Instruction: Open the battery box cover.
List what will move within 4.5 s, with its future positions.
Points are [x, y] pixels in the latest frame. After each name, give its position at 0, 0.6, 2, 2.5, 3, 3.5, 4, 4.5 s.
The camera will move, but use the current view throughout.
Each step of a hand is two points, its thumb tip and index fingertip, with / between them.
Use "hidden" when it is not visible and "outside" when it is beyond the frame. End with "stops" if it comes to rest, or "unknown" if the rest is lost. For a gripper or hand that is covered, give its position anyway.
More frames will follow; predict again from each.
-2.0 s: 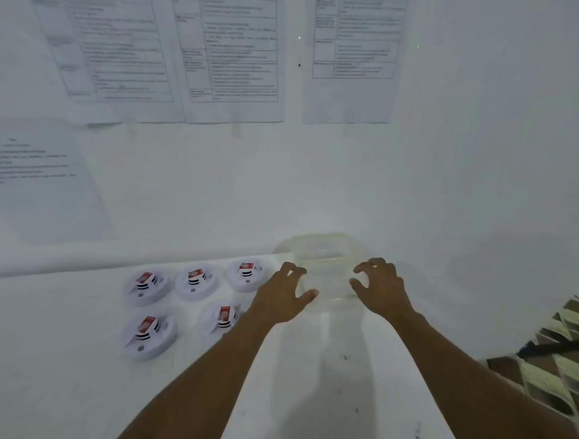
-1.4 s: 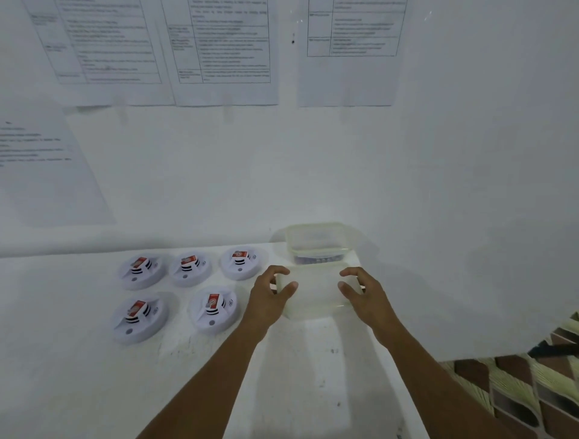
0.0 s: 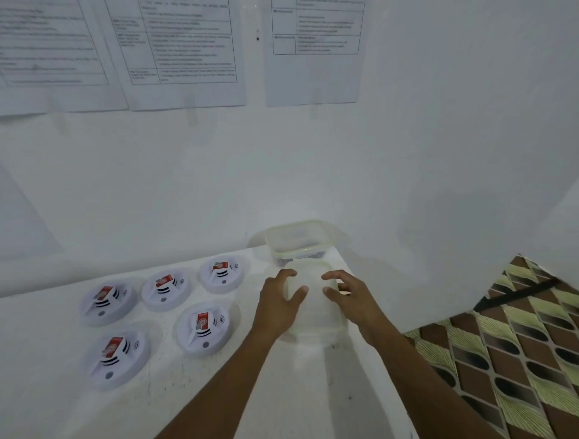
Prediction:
large clear plastic container: [313, 304] [317, 309] [316, 301] [322, 304] [308, 292] [305, 290] [321, 301] [320, 302]
large clear lid with green seal: [313, 296] [315, 302] [314, 266] [323, 291] [366, 280] [322, 304] [320, 313] [318, 315]
left hand: [306, 283]/[298, 273] [312, 286]/[301, 277] [248, 248]/[264, 247] [302, 307]/[270, 265] [303, 322]/[265, 260] [302, 321]/[265, 256] [322, 324]/[276, 272] [314, 330]/[275, 277]
right hand: [324, 286]/[321, 278] [329, 290]/[329, 289] [375, 247]/[370, 241] [363, 286]/[366, 263] [409, 277]/[412, 258] [363, 299]/[364, 276] [357, 287]/[354, 275] [358, 280]/[354, 271]

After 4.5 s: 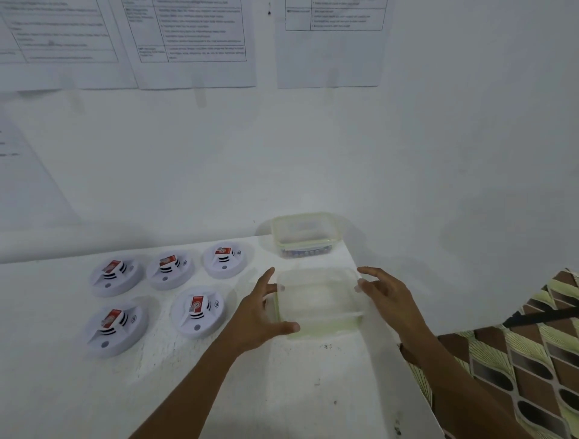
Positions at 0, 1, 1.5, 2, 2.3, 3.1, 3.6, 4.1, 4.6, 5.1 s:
small clear lid with green seal: [306, 229] [306, 232] [306, 231] [302, 236] [304, 236] [305, 237] [305, 233] [304, 212] [316, 238] [361, 230]
left hand: [304, 327]/[274, 268] [283, 239]/[276, 214] [286, 235]/[281, 222] [293, 227]/[283, 214] [296, 226]/[290, 216] [299, 226]/[292, 213] [283, 232]/[268, 219] [255, 193]/[262, 198] [288, 232]/[277, 216] [307, 253]/[282, 211]
right hand: [359, 280]/[356, 270] [330, 225]/[329, 222] [332, 220]/[345, 210] [314, 236]/[326, 219] [314, 238]/[327, 220] [311, 231]/[318, 211] [325, 229]/[347, 209] [350, 190]/[356, 189] [345, 239]/[348, 217] [389, 220]/[400, 202]

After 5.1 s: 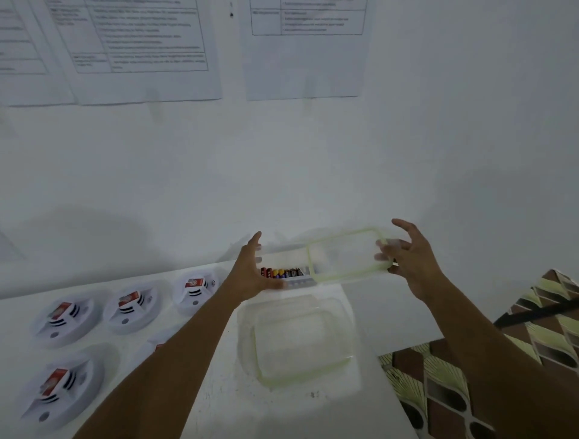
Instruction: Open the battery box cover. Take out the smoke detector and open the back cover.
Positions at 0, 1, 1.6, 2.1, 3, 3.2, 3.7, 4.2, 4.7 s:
large clear plastic container: [300, 341] [300, 341] [300, 341] [300, 341] [304, 324] stops
large clear lid with green seal: [302, 349] [302, 349] [302, 349] [302, 349] [304, 333] stops
small clear lid with green seal: [348, 254] [298, 278] [292, 275] stops
white round smoke detector: [156, 351] [156, 351] [156, 351] [156, 351] [156, 351] [156, 351] [165, 367] [146, 371] [149, 356]
left hand: [289, 284]/[261, 234] [294, 288]/[260, 239] [281, 277]/[250, 246] [274, 321]/[259, 287] [284, 334]/[265, 299] [277, 328]/[248, 292] [184, 386]/[162, 336] [143, 379]/[130, 324] [161, 397]/[140, 324]
right hand: [379, 244]/[389, 222] [339, 254]/[338, 250] [326, 262]/[326, 251] [339, 308]/[334, 297] [345, 308]/[340, 290] [343, 307]/[340, 289] [263, 329]/[256, 310] [166, 386]/[167, 344] [167, 357]/[180, 334]

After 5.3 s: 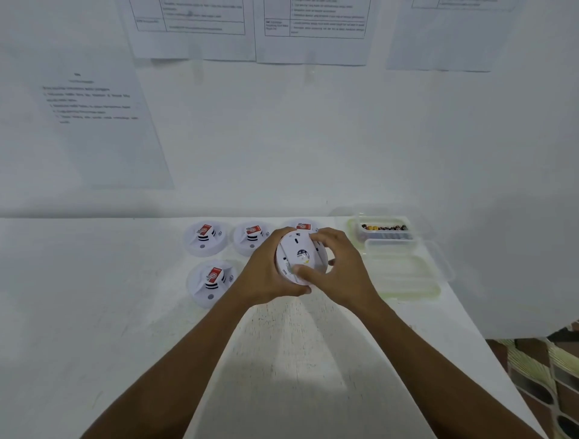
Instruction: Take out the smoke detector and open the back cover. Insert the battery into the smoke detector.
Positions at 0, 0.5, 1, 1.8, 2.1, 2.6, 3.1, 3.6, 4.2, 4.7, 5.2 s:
white round smoke detector: [301, 258] [297, 258] [297, 257] [278, 256] [264, 255] [277, 257] [295, 251] [296, 255] [309, 249] [328, 250] [342, 248]
white smoke detector back cover: [301, 255] [300, 255] [301, 255] [312, 247] [312, 277] [315, 288] stops
black battery: hidden hidden hidden [274, 241] [259, 241] [274, 242] [296, 234] [299, 237] [352, 236] [376, 269] hidden
blue and red battery: hidden hidden hidden [277, 248] [261, 248] [277, 249] hidden hidden [309, 241] [331, 242] [346, 240]
left hand: [315, 284]/[300, 240] [308, 283]/[296, 240] [309, 285]/[300, 239] [290, 285]/[276, 232] [273, 286]/[261, 233] [287, 288]/[277, 233] [307, 278]/[289, 222] [305, 282]/[292, 227] [322, 277]/[308, 226] [342, 280]/[331, 227] [364, 270]/[350, 221]
right hand: [291, 268]/[309, 235] [288, 272]/[305, 238] [288, 272]/[304, 224] [323, 241]/[319, 227] [322, 266]/[310, 247] [313, 264]/[312, 244] [286, 239]/[299, 207] [290, 241]/[307, 215] [349, 225]/[348, 214] [384, 263]/[378, 257] [357, 240]/[353, 238]

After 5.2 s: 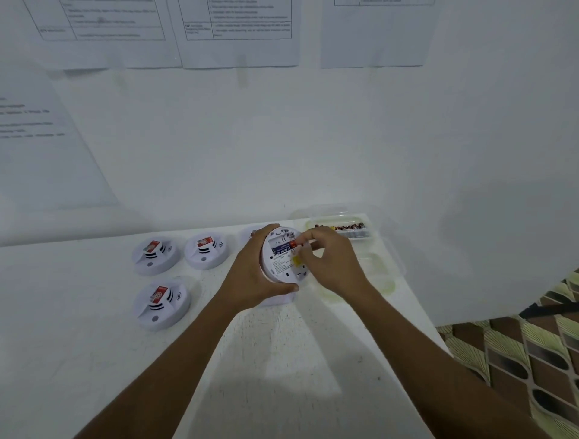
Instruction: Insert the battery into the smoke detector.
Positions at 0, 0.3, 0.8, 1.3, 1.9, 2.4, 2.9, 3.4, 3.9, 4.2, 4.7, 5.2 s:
white round smoke detector: [285, 255] [280, 256] [273, 253] [282, 253] [289, 245] [290, 239] [288, 240] [287, 241] [281, 238] [281, 233] stops
blue and red battery: [284, 247] [278, 247] [272, 245] [343, 259] [335, 272] stops
red battery: hidden hidden hidden hidden hidden hidden [323, 224] [286, 234] [278, 231] [278, 227] stops
left hand: [304, 277]/[289, 227] [296, 272]/[279, 231] [291, 272]/[278, 229] [296, 283]/[274, 228] [302, 275]/[281, 221] [303, 267]/[283, 217] [301, 268]/[280, 219] [306, 263]/[284, 220] [300, 257]/[278, 217] [293, 259]/[272, 212] stops
right hand: [300, 245]/[296, 243] [297, 243]/[289, 241] [286, 234]/[288, 237] [344, 249]/[348, 245] [344, 226]/[345, 226] [320, 230]/[319, 228] [324, 226]/[325, 220] [295, 224]/[301, 225] [293, 233]/[288, 231] [327, 210]/[322, 209] [319, 231]/[317, 228] [314, 195]/[313, 191]

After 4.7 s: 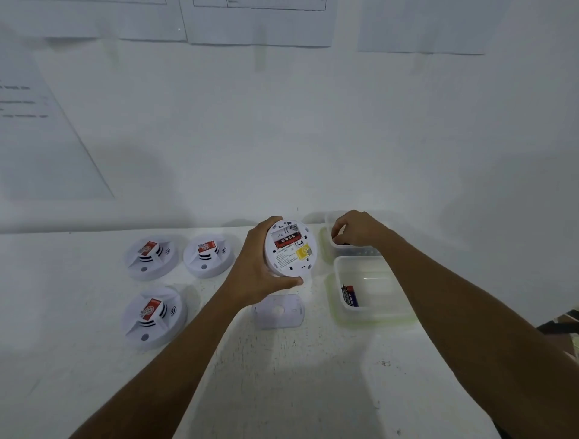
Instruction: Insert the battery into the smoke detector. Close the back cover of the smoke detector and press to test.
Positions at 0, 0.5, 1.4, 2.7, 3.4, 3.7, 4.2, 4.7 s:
white round smoke detector: [290, 247] [294, 248] [276, 278] [245, 299] [241, 297] [240, 295] [242, 285] [235, 287]
white smoke detector back cover: [279, 311] [279, 311] [279, 311] [266, 284] [254, 281] [253, 280] [252, 274] [248, 277]
red battery: [289, 240] [292, 240] [271, 270] [229, 290] hidden hidden hidden hidden
red battery: hidden [330, 215] [276, 257] [226, 282] hidden hidden hidden hidden
left hand: [304, 280]/[283, 222] [307, 282]/[287, 222] [294, 310]/[271, 245] [260, 337]/[242, 267] [254, 333]/[239, 266] [247, 340]/[237, 268] [257, 317]/[224, 265] [257, 324]/[239, 258]
right hand: [335, 242]/[334, 239] [337, 208]/[335, 202] [256, 260]/[282, 237] [261, 292]/[266, 272] [233, 309]/[248, 278] [228, 295]/[245, 267] [227, 285]/[240, 262] [223, 279]/[238, 263]

